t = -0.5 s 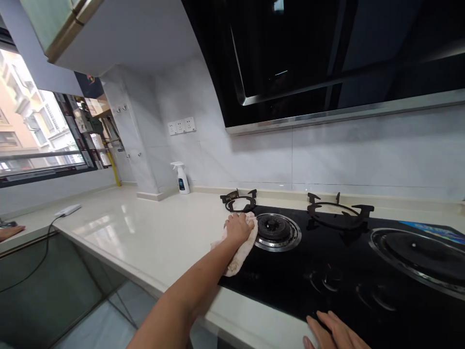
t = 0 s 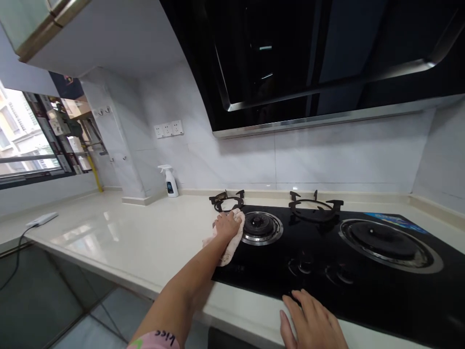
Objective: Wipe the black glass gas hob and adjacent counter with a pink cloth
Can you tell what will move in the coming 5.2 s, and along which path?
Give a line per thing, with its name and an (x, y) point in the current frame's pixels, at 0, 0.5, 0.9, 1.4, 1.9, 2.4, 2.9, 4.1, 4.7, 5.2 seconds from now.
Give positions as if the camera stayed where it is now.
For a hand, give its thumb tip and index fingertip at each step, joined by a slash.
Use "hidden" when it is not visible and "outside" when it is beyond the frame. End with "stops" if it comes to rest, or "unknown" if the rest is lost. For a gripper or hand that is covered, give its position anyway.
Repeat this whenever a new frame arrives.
pink cloth with purple band: (230, 239) (248, 278) (269, 284) (262, 285) (279, 255) (287, 233) (275, 258) (337, 314) (396, 286) (330, 245)
left hand: (239, 218)/(233, 216) (269, 259)/(259, 246) (297, 272)/(286, 248) (209, 237)/(209, 234) (211, 231)/(210, 231) (214, 234)/(214, 229) stops
right hand: (284, 312)/(286, 299) (287, 321)/(286, 300) (288, 322)/(287, 301) (266, 292)/(270, 268) (274, 245)/(280, 231) (282, 226)/(281, 213) (262, 248)/(269, 239) (341, 320)/(350, 306) (386, 257)/(384, 250) (319, 235)/(325, 228)

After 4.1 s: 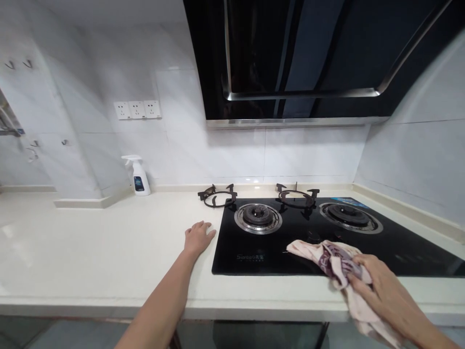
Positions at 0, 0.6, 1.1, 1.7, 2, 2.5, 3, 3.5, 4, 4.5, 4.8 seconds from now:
pink cloth with purple band: (343, 273) (362, 245) (316, 224) (281, 228) (266, 237) (262, 271) (352, 266) (320, 278) (264, 279) (244, 281) (296, 281)
right hand: (349, 276)/(349, 265) (356, 226)/(352, 222) (308, 218)/(310, 212) (268, 231)/(271, 219) (252, 249)/(257, 235) (255, 287)/(256, 269) (344, 268)/(343, 252) (303, 278)/(309, 269) (246, 288)/(250, 274) (231, 299)/(232, 285) (289, 291)/(284, 281)

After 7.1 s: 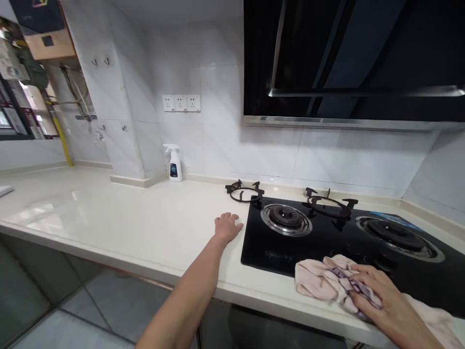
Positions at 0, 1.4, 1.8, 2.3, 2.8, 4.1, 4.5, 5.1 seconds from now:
pink cloth with purple band: (352, 290) (324, 268) (281, 244) (266, 229) (263, 263) (255, 285) (279, 291) (323, 300)
right hand: (352, 290)/(346, 282) (309, 270)/(303, 245) (268, 248)/(268, 225) (252, 232)/(253, 218) (258, 283)/(247, 254) (247, 310)/(236, 274) (283, 316)/(265, 283) (324, 317)/(305, 293)

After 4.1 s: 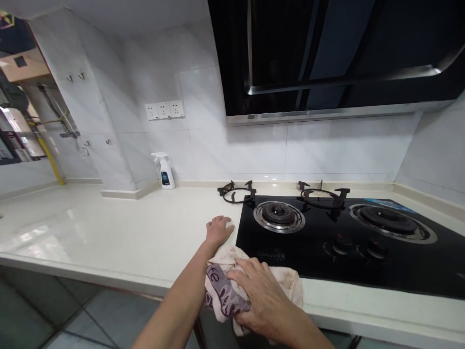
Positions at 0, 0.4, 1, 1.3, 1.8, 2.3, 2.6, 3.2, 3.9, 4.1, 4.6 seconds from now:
pink cloth with purple band: (247, 290) (271, 293) (316, 297) (297, 293) (265, 290) (268, 291) (269, 292) (306, 299) (358, 305) (359, 303) (337, 298)
right hand: (239, 317)/(227, 280) (276, 319)/(257, 286) (317, 315)/(298, 292) (295, 311)/(278, 287) (255, 316)/(246, 280) (267, 323)/(251, 286) (270, 322)/(254, 287) (308, 325)/(287, 294) (367, 320)/(349, 293) (361, 316)/(347, 292) (327, 306)/(315, 287)

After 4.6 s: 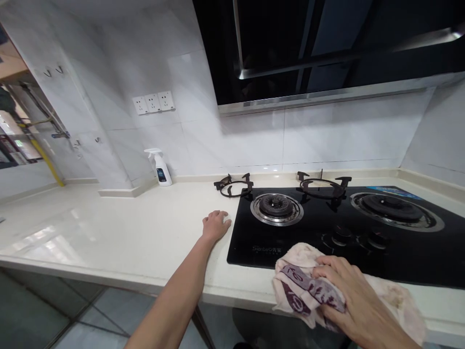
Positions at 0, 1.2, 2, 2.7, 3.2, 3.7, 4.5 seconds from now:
pink cloth with purple band: (334, 293) (278, 285) (245, 276) (372, 280) (359, 279) (274, 262) (270, 268)
left hand: (229, 220)/(228, 216) (229, 220)/(228, 216) (228, 220)/(227, 215) (227, 220)/(227, 217) (228, 220)/(228, 216) (228, 221)/(227, 217) (257, 262)/(247, 238)
right hand: (324, 301)/(312, 282) (260, 302)/(258, 276) (221, 300)/(225, 270) (386, 288)/(377, 272) (341, 278)/(339, 259) (262, 272)/(262, 253) (316, 268)/(310, 251)

